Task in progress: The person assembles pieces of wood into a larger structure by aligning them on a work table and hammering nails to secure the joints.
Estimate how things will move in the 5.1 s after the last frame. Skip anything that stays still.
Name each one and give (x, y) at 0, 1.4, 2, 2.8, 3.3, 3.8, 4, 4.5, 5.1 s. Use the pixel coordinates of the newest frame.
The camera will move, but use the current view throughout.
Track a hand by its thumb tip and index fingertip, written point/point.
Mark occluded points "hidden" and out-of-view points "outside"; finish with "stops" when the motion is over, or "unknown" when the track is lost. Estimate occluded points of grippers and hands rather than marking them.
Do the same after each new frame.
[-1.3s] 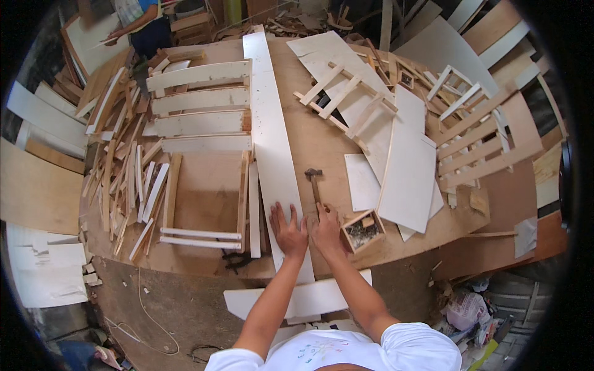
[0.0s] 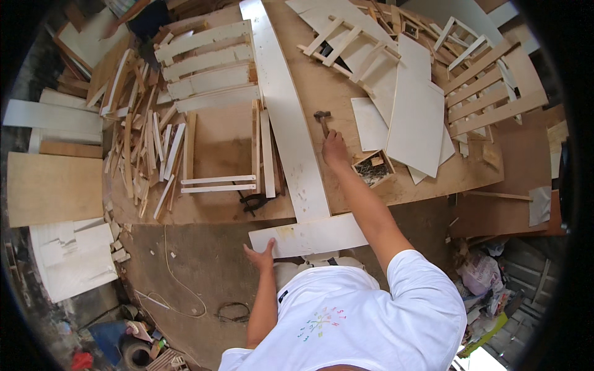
long white T-shaped wooden fence: (293, 130) (295, 130) (289, 129) (291, 125) (291, 131) (286, 140) (291, 157) (303, 141) (305, 136)
hammer with wooden handle: (324, 125) (338, 169) (336, 174) stops
wooden chair frame with white slats: (215, 109) (215, 109) (217, 106) (202, 98) stops
left hand: (270, 239)/(249, 238) (268, 245)/(264, 243) (265, 196)/(247, 182) (239, 167)/(226, 161) (258, 232)/(263, 233) (275, 252)/(267, 235) (321, 254)/(308, 234) (283, 220)/(279, 217) (287, 228)/(275, 220)
right hand: (326, 140)/(332, 135) (334, 183)/(342, 177) (318, 206)/(325, 189) (326, 200)/(336, 194) (328, 199)/(336, 197) (306, 218)/(306, 212) (322, 235)/(312, 221) (368, 245)/(367, 236) (372, 229)/(365, 223)

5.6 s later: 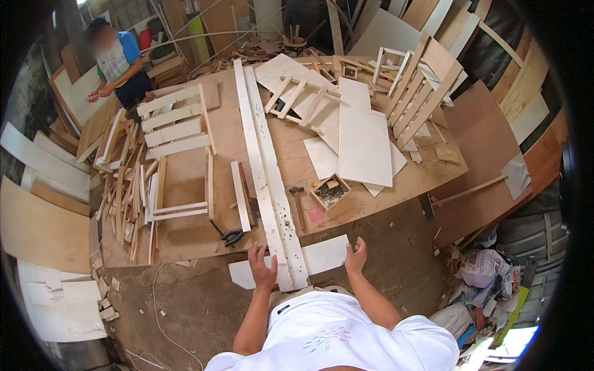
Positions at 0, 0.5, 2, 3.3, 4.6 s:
long white T-shaped wooden fence: (267, 174) (262, 161) (261, 163) (269, 176) (275, 174)
small ladder-like wooden frame: (303, 104) (303, 104) (329, 93) (323, 99) (323, 99)
left hand: (274, 257)/(264, 246) (279, 209)/(268, 198) (269, 212)/(267, 208) (251, 281)/(245, 279) (249, 280)/(243, 277)
right hand: (346, 244)/(355, 238) (310, 148)/(313, 133) (338, 127)/(340, 115) (323, 241)/(329, 245) (327, 236)/(333, 242)

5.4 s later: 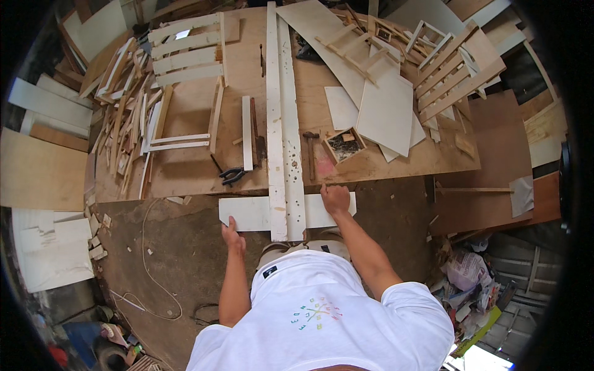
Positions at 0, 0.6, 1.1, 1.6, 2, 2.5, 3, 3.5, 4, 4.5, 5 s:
long white T-shaped wooden fence: (284, 121) (285, 123) (283, 124) (286, 119) (284, 120) (285, 116) (284, 120) (285, 123) (290, 131) (303, 145) (301, 150)
black pliers: (232, 175) (232, 175) (232, 175) (232, 175) (232, 175) (232, 175) (232, 175) (232, 175) (232, 175) (232, 175) (214, 180)
short white wooden strip: (247, 134) (247, 134) (247, 134) (247, 134) (247, 134) (247, 134) (247, 134) (247, 134) (247, 134) (231, 129) (231, 129)
left hand: (230, 217)/(229, 213) (232, 218)/(232, 214) (232, 218)/(230, 214) (239, 216)/(237, 212) (236, 215)/(235, 210) (236, 213)/(236, 208) (238, 213)/(236, 210) (238, 215)/(237, 213) (249, 180)/(241, 167) (263, 170)/(262, 157) (248, 161)/(248, 152)
right hand: (323, 186)/(329, 196) (322, 188)/(327, 197) (321, 189)/(327, 199) (328, 183)/(333, 192) (331, 192)/(335, 186) (351, 193)/(354, 198) (352, 195)/(354, 200) (355, 196)/(353, 203) (357, 202)/(356, 209) (361, 201)/(359, 207) (362, 201)/(359, 207)

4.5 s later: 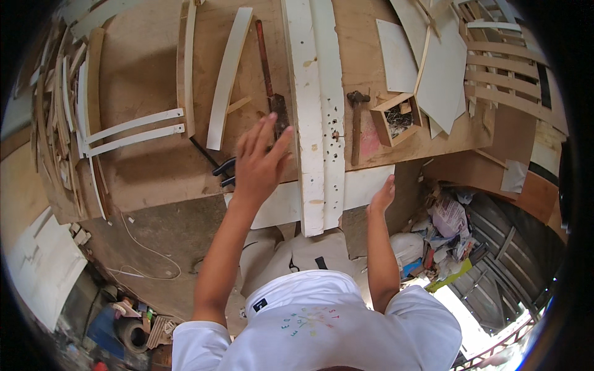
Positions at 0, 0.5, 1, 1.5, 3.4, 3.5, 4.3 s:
black pliers: (226, 171) (206, 180) (214, 170) stops
long rusty red metal tool: (267, 79) (250, 78) (244, 81) stops
left hand: (283, 152)/(281, 131) (257, 136)/(253, 119) (289, 167)/(286, 140) (249, 208)/(242, 194) (241, 201)/(235, 197) stops

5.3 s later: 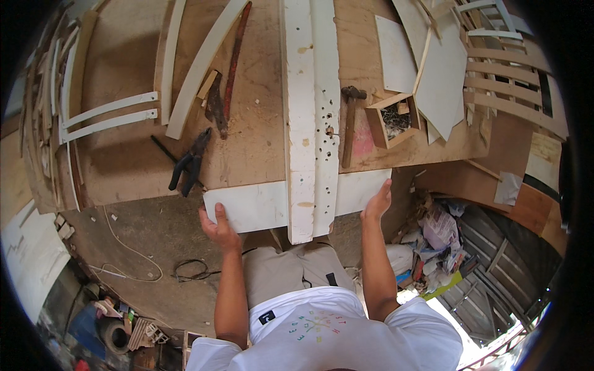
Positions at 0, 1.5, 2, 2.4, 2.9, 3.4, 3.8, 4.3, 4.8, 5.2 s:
long white T-shaped wooden fence: (312, 93) (298, 93) (302, 83) (307, 69) (305, 66) (311, 57) (312, 55) (309, 58) stops
hammer with wooden handle: (350, 122) (350, 122) (350, 122) (350, 122) (350, 122) (348, 118) (357, 114) (329, 107) (339, 109) (345, 151)
left hand: (218, 204)/(215, 198) (302, 178)/(278, 152) (319, 151)/(292, 115) (316, 143)/(292, 111) (314, 137)/(292, 105) (309, 106)/(293, 75) stops
right hand: (391, 180)/(379, 178) (388, 181)/(377, 179) (388, 179)/(377, 178) (389, 180)/(378, 178) (385, 180)/(376, 178) (335, 148)/(352, 132) (358, 136)/(359, 129) (338, 128)/(337, 131) (348, 131)/(342, 124) (346, 174)/(351, 150)

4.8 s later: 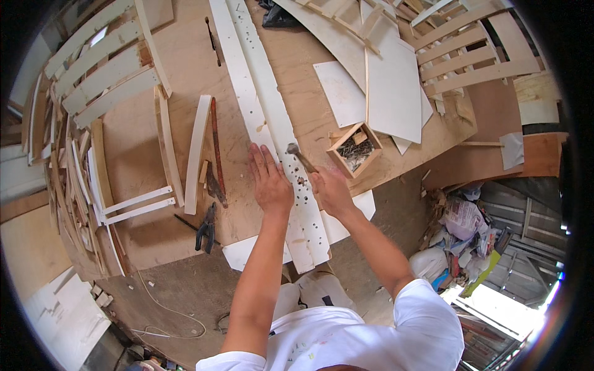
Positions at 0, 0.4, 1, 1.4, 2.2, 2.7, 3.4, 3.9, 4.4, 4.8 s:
long white T-shaped wooden fence: (271, 128) (269, 131) (269, 128) (269, 126) (253, 81) stops
hammer with wooden handle: (303, 160) (316, 192) (323, 188) (313, 191) (247, 12) (244, 20) outside (247, 8) (249, 3) (249, 9)
left hand: (279, 164)/(262, 144) (279, 165)/(260, 146) (278, 164)/(261, 145) (280, 168)/(262, 148) (264, 126)/(247, 107) unknown
right hand: (315, 175)/(312, 169) (323, 209)/(324, 189) (324, 209)/(327, 189) (317, 210)/(322, 188) (253, 23)/(262, 25) (250, 29)/(261, 33) (251, 3)/(258, 9) (246, 16)/(257, 21) (249, 12)/(257, 19) (253, 13)/(262, 20)

